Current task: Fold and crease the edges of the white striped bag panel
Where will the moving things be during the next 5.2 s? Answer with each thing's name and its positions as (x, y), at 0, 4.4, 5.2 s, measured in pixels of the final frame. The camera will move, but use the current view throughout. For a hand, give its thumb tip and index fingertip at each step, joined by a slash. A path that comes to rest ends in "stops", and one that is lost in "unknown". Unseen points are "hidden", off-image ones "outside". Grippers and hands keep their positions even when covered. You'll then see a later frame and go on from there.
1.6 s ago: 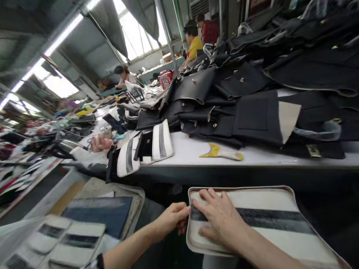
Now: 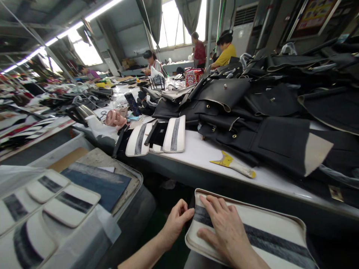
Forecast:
white striped bag panel: (250, 233) (244, 231) (233, 232)
left hand: (193, 210)/(185, 215) (258, 213)/(264, 216) (230, 205)/(234, 205)

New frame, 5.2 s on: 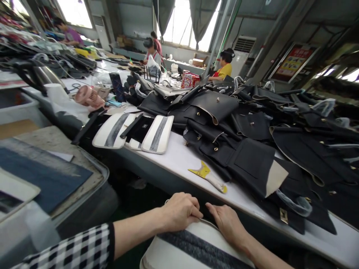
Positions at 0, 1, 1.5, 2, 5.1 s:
white striped bag panel: (196, 248) (178, 239) (174, 235) (171, 241) outside
left hand: (200, 220)/(204, 220) (173, 190)/(178, 201) (172, 206)/(170, 215) unknown
right hand: (208, 203)/(210, 220) (191, 203)/(188, 196) (179, 202)/(177, 207) (171, 205)/(164, 207) outside

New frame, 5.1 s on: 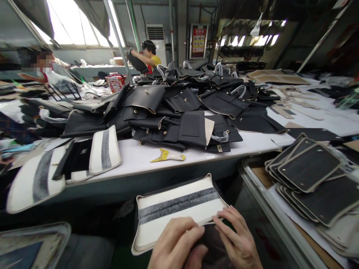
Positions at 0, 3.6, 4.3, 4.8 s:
left hand: (201, 249)/(203, 232) (208, 219)/(217, 220) (198, 224)/(203, 225) (189, 224)/(192, 228)
right hand: (222, 228)/(214, 219) (227, 219)/(225, 214) (216, 235)/(215, 217) (202, 238)/(202, 223)

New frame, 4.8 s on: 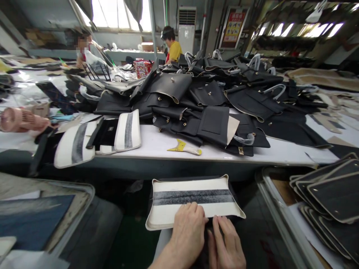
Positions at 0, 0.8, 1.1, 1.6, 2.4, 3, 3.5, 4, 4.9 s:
white striped bag panel: (192, 198) (193, 199) (194, 198) (193, 199) (194, 197) (194, 198) (200, 190) (194, 194) (211, 203)
left hand: (201, 217)/(203, 222) (170, 228)/(173, 231) (168, 223)/(170, 231) (170, 220)/(171, 228) (155, 224)/(153, 228) (158, 223)/(159, 218) (172, 194)/(178, 189) (192, 197)/(208, 188) (272, 224)/(257, 214)
right hand: (212, 233)/(215, 220) (194, 237)/(196, 221) (192, 239)/(191, 224) (184, 247)/(179, 227) (172, 243)/(167, 229) (170, 236)/(162, 229) unknown

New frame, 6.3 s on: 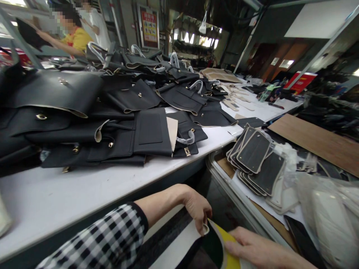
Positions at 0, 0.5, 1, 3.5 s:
white striped bag panel: (171, 241) (171, 237) (171, 235) (151, 254)
yellow forked creasing tool: (230, 250) (219, 247) (212, 248) (212, 234)
left hand: (199, 235)/(210, 226) (199, 227)/(212, 220) (198, 226)/(212, 222) (181, 193)/(183, 191)
right hand: (224, 244)/(233, 264) (209, 229)/(217, 252) (202, 227)/(208, 252) (204, 225)/(197, 221)

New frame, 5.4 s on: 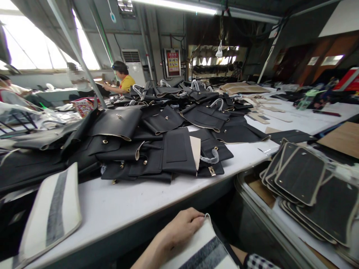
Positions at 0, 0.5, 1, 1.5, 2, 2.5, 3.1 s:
white striped bag panel: (199, 256) (194, 256) (196, 252) (197, 251) (199, 253) (199, 261) outside
yellow forked creasing tool: hidden (231, 225) (216, 211) (216, 209) (217, 216) (219, 226) (226, 228)
left hand: (203, 219)/(207, 224) (206, 226)/(203, 214) (206, 225)/(199, 203) (204, 222)/(203, 228) (205, 220)/(201, 231) (206, 223)/(204, 232) (202, 220)/(204, 216)

